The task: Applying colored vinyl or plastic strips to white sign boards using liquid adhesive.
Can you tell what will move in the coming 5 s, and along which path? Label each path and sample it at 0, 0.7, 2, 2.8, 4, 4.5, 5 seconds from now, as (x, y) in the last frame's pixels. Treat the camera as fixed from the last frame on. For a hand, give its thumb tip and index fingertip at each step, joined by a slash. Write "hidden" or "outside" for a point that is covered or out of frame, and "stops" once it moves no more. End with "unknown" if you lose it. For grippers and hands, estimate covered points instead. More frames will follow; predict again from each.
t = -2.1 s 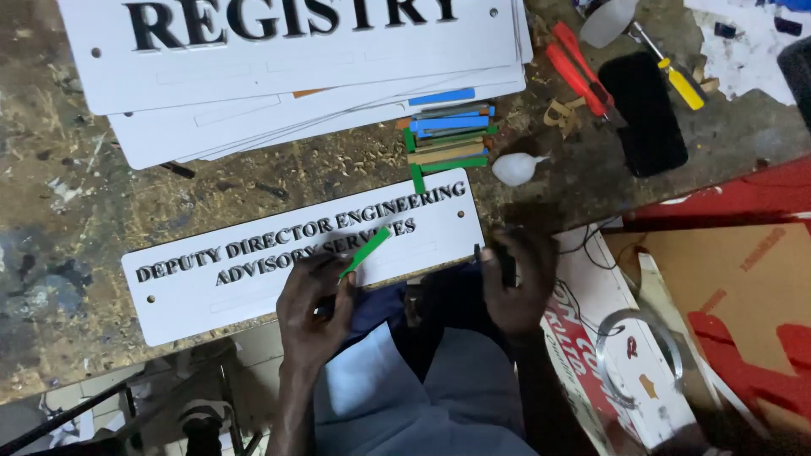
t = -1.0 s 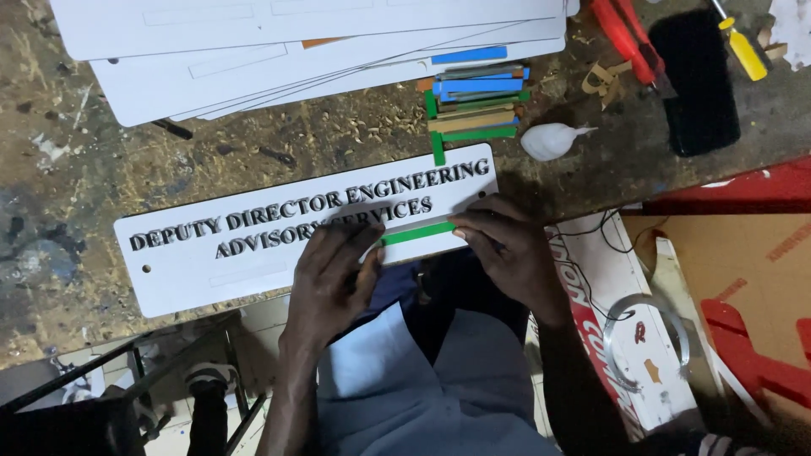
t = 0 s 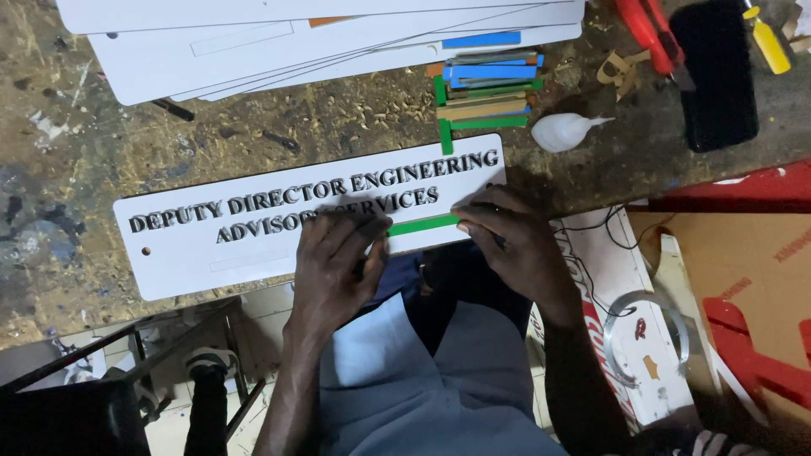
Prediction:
green plastic strip: (422, 224) (424, 224) (423, 226) (424, 224) (440, 219) stops
left hand: (381, 239)/(388, 226) (382, 238)/(388, 227) (384, 238)/(387, 225) (386, 237)/(390, 221) (394, 254)/(380, 233) (399, 248)/(394, 235) (453, 129)/(452, 98)
right hand: (464, 223)/(448, 210) (462, 224)/(447, 214) (463, 225)/(450, 211) (463, 221)/(451, 206) (499, 217)/(487, 206) (516, 213)/(507, 204) (543, 144)/(577, 123)

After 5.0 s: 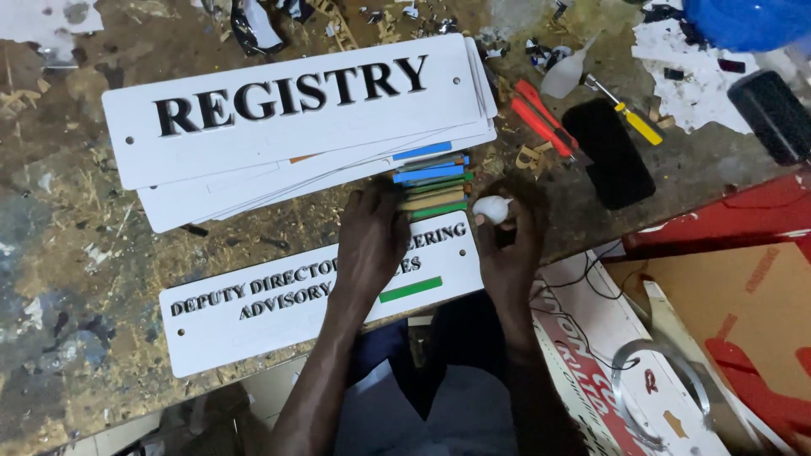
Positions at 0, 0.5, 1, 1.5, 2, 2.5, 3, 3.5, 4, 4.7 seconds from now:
white glue squeeze bottle: (492, 209) (491, 215) (482, 225) (482, 223) (483, 223) (493, 219) (444, 303) (336, 331) (305, 332) (368, 305)
blue plastic strip: hidden hidden hidden hidden hidden (405, 209) (398, 290) (305, 325) (282, 322) (274, 333)
left hand: (407, 219)/(403, 196) (413, 214)/(417, 208) (419, 226)/(425, 219) (416, 219)/(429, 200) (413, 217)/(428, 195) (386, 233)/(389, 214) (353, 307)/(365, 300) (248, 353)/(256, 344) (232, 352)/(236, 343) (262, 334)/(268, 318)
right hand: (482, 221)/(505, 202) (486, 223)/(497, 202) (476, 238)/(482, 217) (474, 234)/(482, 213) (474, 232)/(480, 214) (482, 227)/(499, 213) (412, 304)/(430, 282) (316, 332)/(318, 322) (289, 332)/(280, 313) (344, 304)/(346, 289)

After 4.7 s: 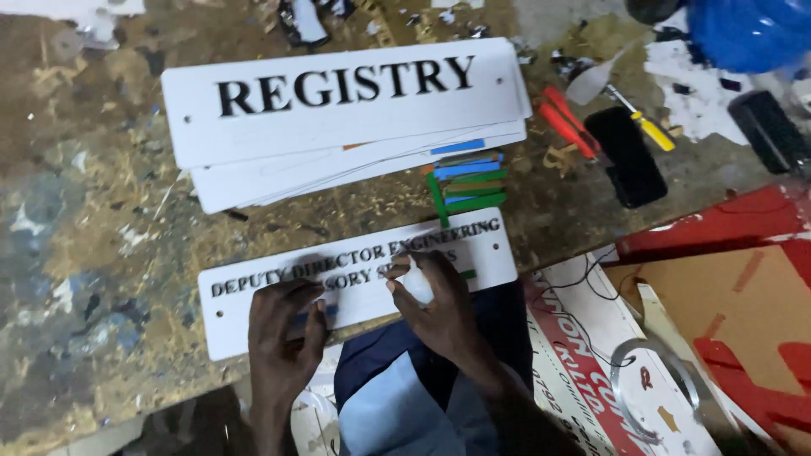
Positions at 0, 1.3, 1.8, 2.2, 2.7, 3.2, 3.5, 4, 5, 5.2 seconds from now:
white glue squeeze bottle: (416, 282) (497, 201) (483, 249) (491, 270) (500, 274) (530, 266) (592, 227) (533, 161) (557, 249) (530, 283)
orange strip with tan backing: hidden (452, 157) (414, 258) (434, 283) (440, 289) (459, 271) (533, 200) (564, 164) stops
orange plastic strip: hidden hidden hidden hidden hidden hidden hidden hidden (489, 204) (463, 241)
left hand: (316, 307)/(322, 292) (419, 182)/(421, 172) (383, 279)/(390, 266) (421, 312)/(425, 286) (444, 312)/(445, 289) (466, 277)/(464, 262) (480, 206)/(480, 199) (462, 188)/(458, 172) (482, 208)/(467, 186) (463, 234)/(456, 204)
right hand: (392, 281)/(395, 267) (480, 201)/(487, 188) (453, 255)/(455, 248) (453, 269)/(462, 264) (464, 272)/(473, 260) (499, 266)/(503, 256) (575, 205)/(592, 214) (505, 162)/(509, 155) (522, 233)/(534, 238) (491, 276)/(500, 273)

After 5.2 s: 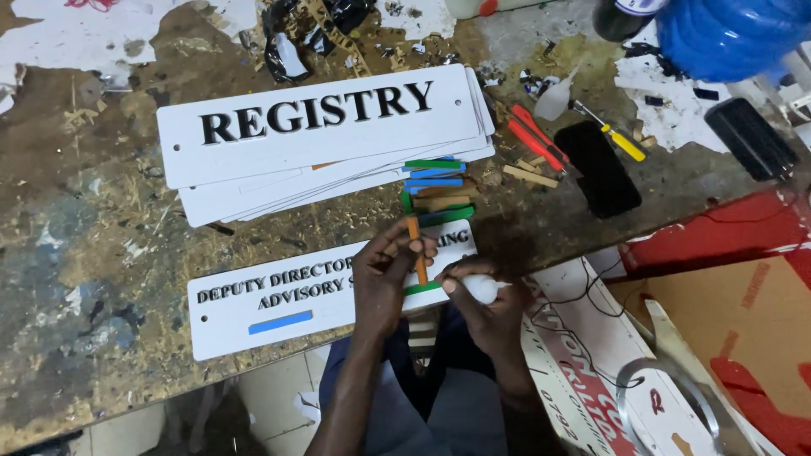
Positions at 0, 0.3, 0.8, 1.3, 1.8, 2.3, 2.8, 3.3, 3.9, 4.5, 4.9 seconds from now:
white glue squeeze bottle: (479, 289) (473, 289) (460, 312) (468, 320) (475, 323) (464, 324) (456, 323) (473, 328) (565, 256) (504, 252) (475, 255)
orange plastic strip: (417, 250) (420, 283) (415, 299) (424, 299) (431, 296) (425, 299) (413, 306) (413, 299) (360, 285) (281, 292) (292, 290)
left hand: (415, 243)/(412, 215) (409, 284)/(422, 251) (403, 305)/(414, 265) (421, 317)/(427, 278) (424, 321)/(428, 282) (418, 322)/(423, 284) (409, 327)/(414, 285) (404, 300)/(406, 261) (349, 283)/(347, 253) (276, 301)/(275, 276) (284, 299)/(290, 276)
right hand: (442, 282)/(452, 280) (437, 280)/(443, 271) (427, 297)/(429, 289) (436, 299)/(438, 294) (443, 303)/(444, 296) (432, 304)/(431, 305) (425, 302)/(426, 300) (438, 299)/(441, 299) (530, 234)/(559, 242) (488, 253)/(520, 221) (463, 261)/(482, 242)

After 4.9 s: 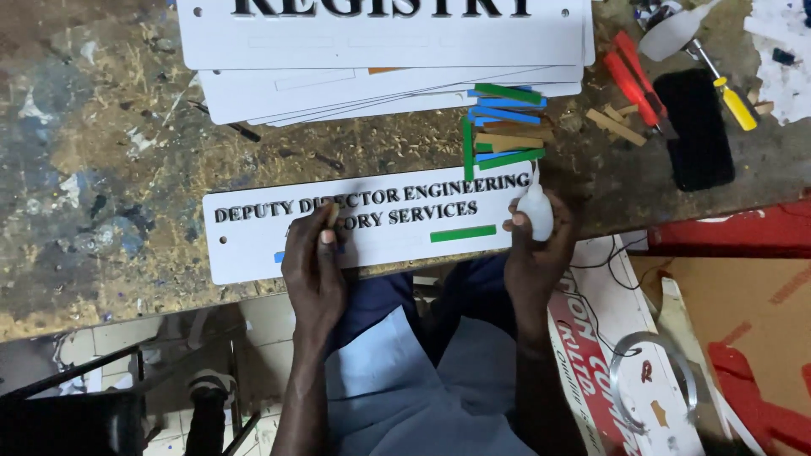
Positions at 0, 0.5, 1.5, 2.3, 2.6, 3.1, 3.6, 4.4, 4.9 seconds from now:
white glue squeeze bottle: (536, 212) (530, 195) (480, 241) (424, 259) (418, 258) (420, 260) (441, 258) (474, 259) (516, 256)
orange plastic strip: (331, 220) (360, 217) (322, 225) (308, 221) stops
left hand: (322, 230)/(330, 205) (349, 228)/(364, 202) (313, 238)/(307, 214) (305, 237)/(298, 217) (307, 236)/(301, 217) (306, 236)/(301, 215) (304, 236)/(301, 215) (305, 234)/(302, 213) (299, 232)/(301, 211)
right hand: (521, 215)/(547, 197) (515, 198)/(546, 176) (468, 254)/(485, 231) (412, 273)/(428, 249) (406, 273)/(421, 249) (408, 272)/(423, 249) (428, 269)/(444, 250) (463, 270)/(479, 250) (516, 266)/(531, 244)

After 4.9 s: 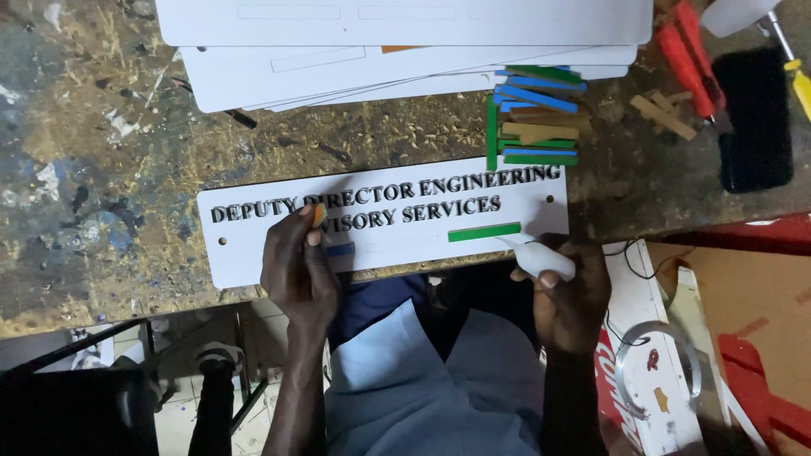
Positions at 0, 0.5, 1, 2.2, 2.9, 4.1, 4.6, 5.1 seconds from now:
white glue squeeze bottle: (542, 260) (635, 188) (617, 160) stops
orange plastic strip: (317, 218) (389, 231) (411, 252) (407, 245) stops
left hand: (306, 235)/(309, 212) (376, 248)/(384, 226) (403, 262)/(412, 243) (362, 257)/(361, 244) (370, 252)/(369, 243) stops
right hand: (543, 272)/(560, 246) (620, 193)/(655, 187) (625, 215)/(631, 208) (444, 249)/(439, 237) (443, 246)/(433, 238) stops

